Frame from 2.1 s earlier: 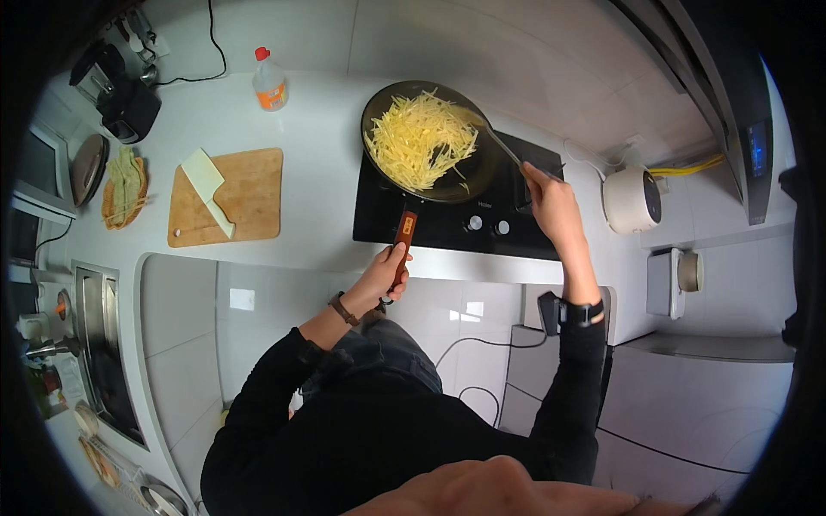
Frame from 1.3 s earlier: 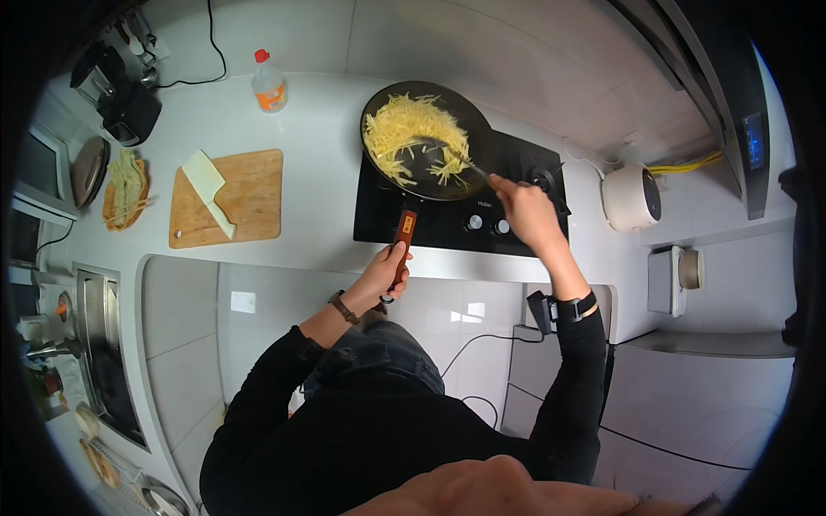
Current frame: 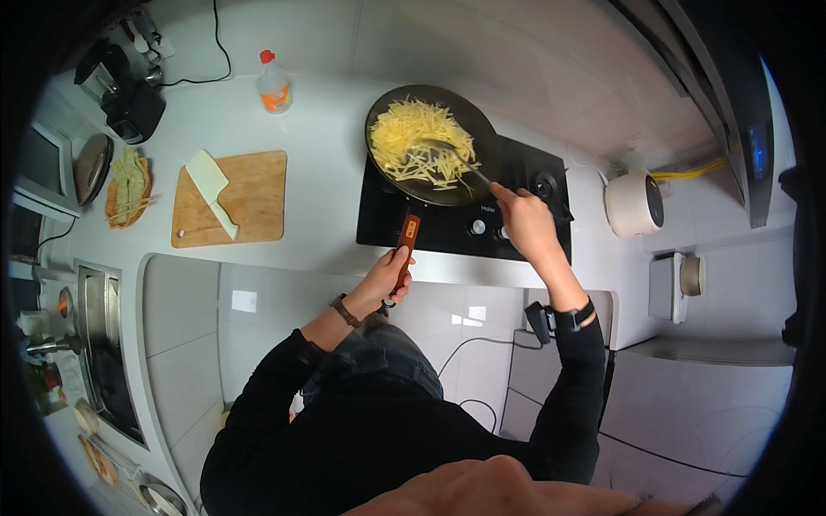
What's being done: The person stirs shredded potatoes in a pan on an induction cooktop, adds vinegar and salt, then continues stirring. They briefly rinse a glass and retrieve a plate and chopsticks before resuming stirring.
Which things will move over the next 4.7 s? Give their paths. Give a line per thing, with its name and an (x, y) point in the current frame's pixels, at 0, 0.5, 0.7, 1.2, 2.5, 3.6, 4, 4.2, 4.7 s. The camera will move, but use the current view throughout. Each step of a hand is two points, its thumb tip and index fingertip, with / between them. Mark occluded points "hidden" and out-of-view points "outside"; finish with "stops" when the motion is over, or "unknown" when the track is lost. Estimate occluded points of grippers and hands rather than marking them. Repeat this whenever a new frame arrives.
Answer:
metal spatula with wooden handle: (470, 169) (451, 162) (491, 186) (464, 152) (469, 199) stops
shredded potatoes: (421, 142) (427, 148) (435, 159) (425, 149) stops
vinegar bottle with orange label: (274, 85) (274, 85) (274, 85) (274, 85) (274, 85) (341, 267) (390, 325) (402, 318) (414, 290)
small red spout cap: hidden hidden hidden hidden hidden hidden hidden (402, 270) (401, 242)
left hand: (404, 246)/(412, 264) (402, 245)/(410, 262) (402, 245)/(411, 263) (402, 244)/(411, 262) (208, 142)/(211, 132) (306, 229)/(310, 216) (355, 292)/(366, 275) (389, 274)/(382, 261) (389, 251)/(405, 239)
right hand: (505, 205)/(496, 185) (488, 198)/(478, 180) (539, 227)/(526, 205) (492, 190)/(483, 171) (253, 134)/(300, 101) (315, 300)/(357, 248) (361, 351)/(406, 301) (370, 344)/(417, 298) (381, 323)/(426, 276)

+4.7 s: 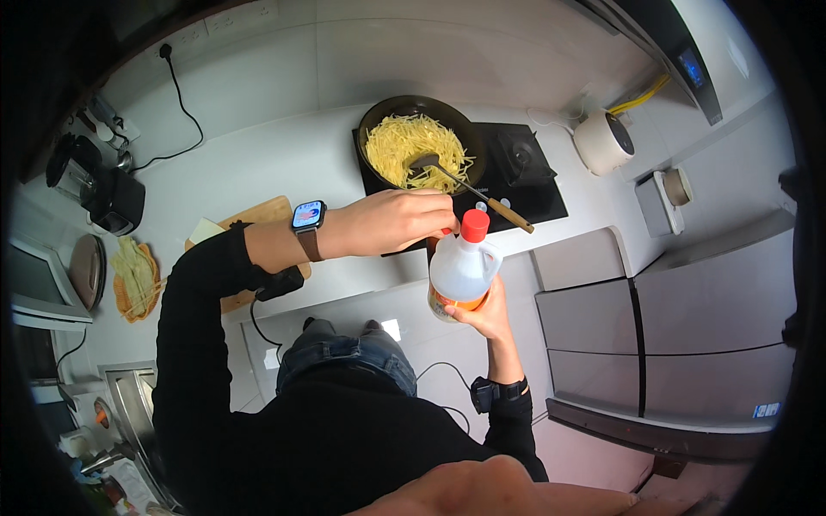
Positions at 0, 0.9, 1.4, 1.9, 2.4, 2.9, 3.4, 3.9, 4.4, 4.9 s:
vinegar bottle with orange label: (462, 271) (482, 175) (463, 136) (467, 141) (479, 148) (482, 146) (492, 143) (455, 143) (366, 161) (228, 167)
small red spout cap: (447, 231) (302, 157) (232, 224) (235, 228) (243, 222) (250, 219) (287, 177) (407, 76) (315, 94) (161, 115)
left hand: (439, 242)/(449, 227) (295, 149)/(309, 164) (222, 221)/(237, 226) (224, 227)/(239, 230) (236, 222)/(246, 223) (249, 222)/(250, 217) (283, 178)/(286, 173) (405, 82)/(408, 78) (308, 96)/(321, 87) (154, 123)/(166, 98)
right hand: (443, 310)/(463, 258) (477, 197)/(485, 169) (455, 147)/(460, 136) (461, 154)/(476, 142) (472, 162)/(487, 148) (473, 159)/(490, 149) (480, 153)/(496, 142) (436, 176)/(456, 136) (336, 211)/(367, 146) (202, 233)/(230, 144)

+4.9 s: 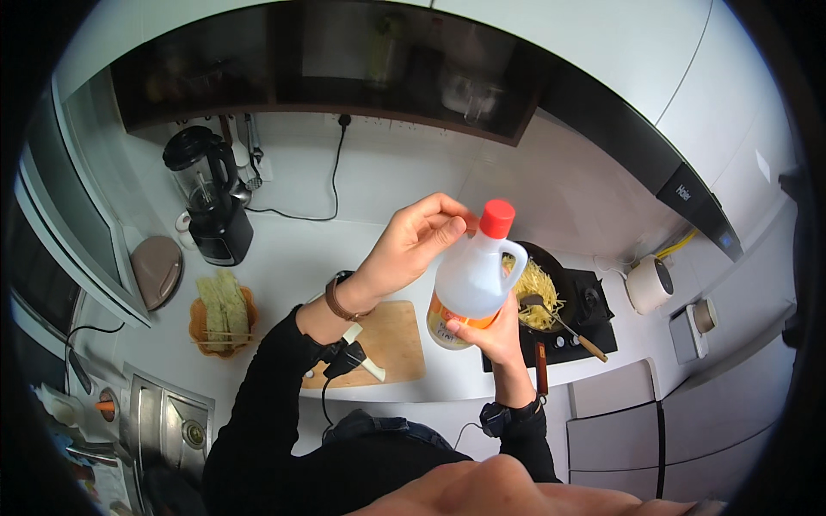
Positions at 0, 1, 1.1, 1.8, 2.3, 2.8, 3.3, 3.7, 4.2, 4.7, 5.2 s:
vinegar bottle with orange label: (472, 281) (498, 282) (501, 283) outside outside outside outside outside hidden hidden hidden
small red spout cap: (470, 224) (495, 214) (499, 215) hidden hidden hidden hidden hidden hidden hidden hidden
white cabinet door: (310, 6) (310, 6) (310, 6) (90, 49) (60, 111) (60, 119) (58, 120) (213, 26) outside hidden hidden
clear divided seasoning box: (470, 97) (470, 97) (470, 97) (470, 97) (470, 97) (470, 97) (470, 97) (470, 97) (470, 97) (471, 140) (471, 197)
left hand: (462, 227)/(476, 212) (383, 44)/(400, 32) (374, 13)/(391, 12) (49, 132)/(90, 103) unknown
right hand: (447, 326)/(472, 263) (458, 340)/(486, 261) (464, 344)/(492, 262) outside outside outside outside outside (566, 374)/(565, 365) (606, 404)/(602, 401) (608, 361)/(604, 360)

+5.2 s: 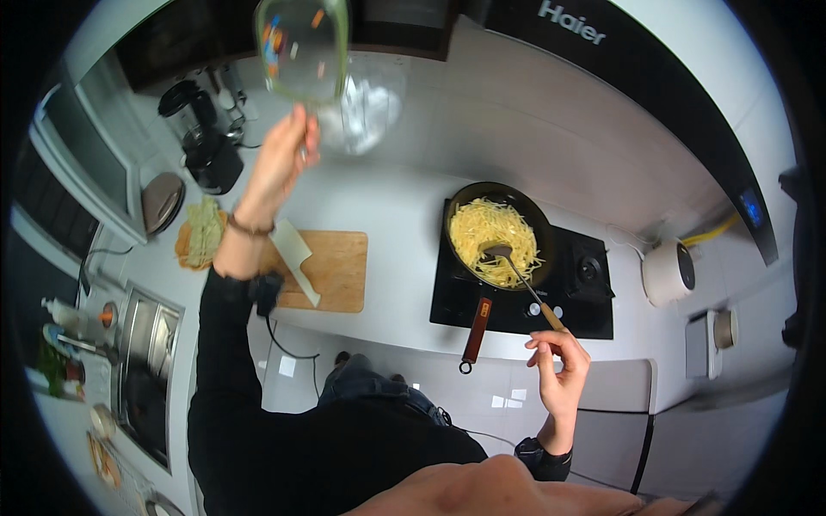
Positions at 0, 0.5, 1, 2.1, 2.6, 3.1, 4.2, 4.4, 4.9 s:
clear divided seasoning box: (355, 110) (390, 281) (403, 280) (420, 285) (433, 261) (426, 272) (423, 274) (418, 270) (411, 274)
clear green-rimmed lid: (302, 46) (337, 353) (363, 361) (397, 346) (412, 310) (400, 336) (398, 330) (392, 322) (380, 328)
small white seasoning spoon: hidden (390, 272) (395, 271) (441, 263) (507, 223) (441, 255) (465, 243) (505, 228) (422, 237)
left hand: (298, 114)/(312, 136) (336, 320)/(349, 315) (352, 313)/(366, 310) (383, 317)/(385, 308) (396, 294)/(401, 283) (390, 307)/(391, 299) (382, 305)/(390, 295) (377, 304)/(385, 292) (373, 310)/(373, 295)
right hand: (539, 341)/(532, 338) (403, 283)/(399, 271) (398, 278)/(405, 271) (460, 261)/(452, 269) (525, 229)/(521, 235) (450, 251)/(455, 255) (486, 246)/(478, 251) (523, 228)/(521, 235) (438, 243)/(442, 238)

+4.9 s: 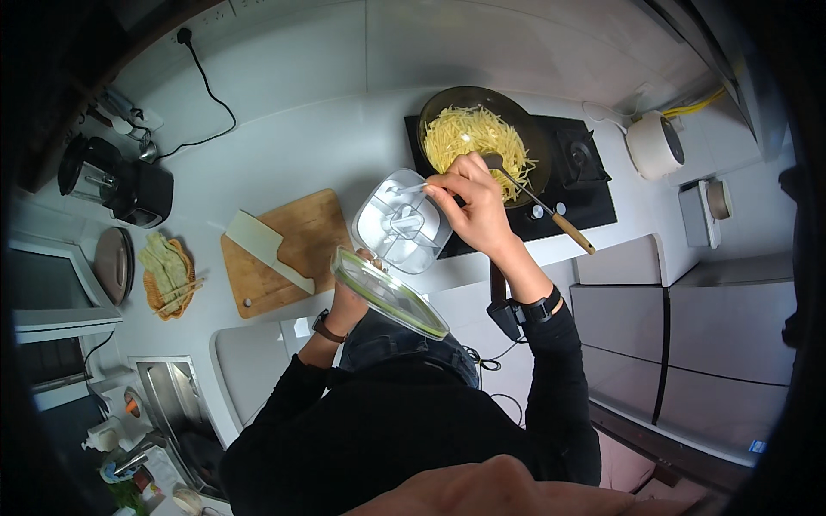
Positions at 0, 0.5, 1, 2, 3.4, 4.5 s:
metal spatula with wooden handle: (536, 200) (536, 200) (536, 200) (536, 200) (536, 200) (533, 168)
clear divided seasoning box: (401, 222) (395, 226) (390, 224) (390, 223) outside hidden
clear green-rimmed lid: (390, 294) (386, 303) (387, 303) (376, 290) outside hidden
small white seasoning spoon: (409, 191) (396, 212) (382, 240) (480, 150) hidden hidden
left hand: (375, 277)/(368, 261) (376, 284)/(366, 270) (373, 283)/(367, 269) (363, 280)/(361, 265) outside (483, 254)/(489, 264)
right hand: (431, 192)/(433, 184) (411, 212)/(413, 207) (388, 242)/(395, 242) (498, 160)/(502, 162) (562, 247)/(572, 219) (558, 188)/(559, 185)

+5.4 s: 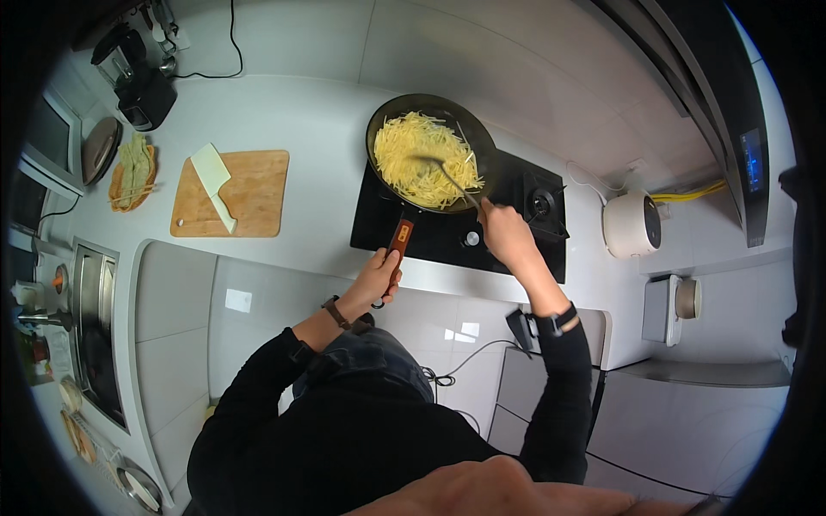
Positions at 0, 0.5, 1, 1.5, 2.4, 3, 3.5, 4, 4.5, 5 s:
metal spatula with wooden handle: (462, 192) (466, 188) (476, 160) (484, 207) (465, 161) (467, 161) (475, 163) (452, 166) (461, 147) (495, 211)
right hand: (487, 219)/(490, 216) (502, 218)/(500, 203) (489, 194)/(494, 192) (521, 233)/(519, 225) (504, 182)/(496, 177) (503, 198)/(499, 189) (506, 187)/(499, 179) (485, 207)/(481, 193) (486, 183)/(482, 165) (546, 246)/(532, 227)

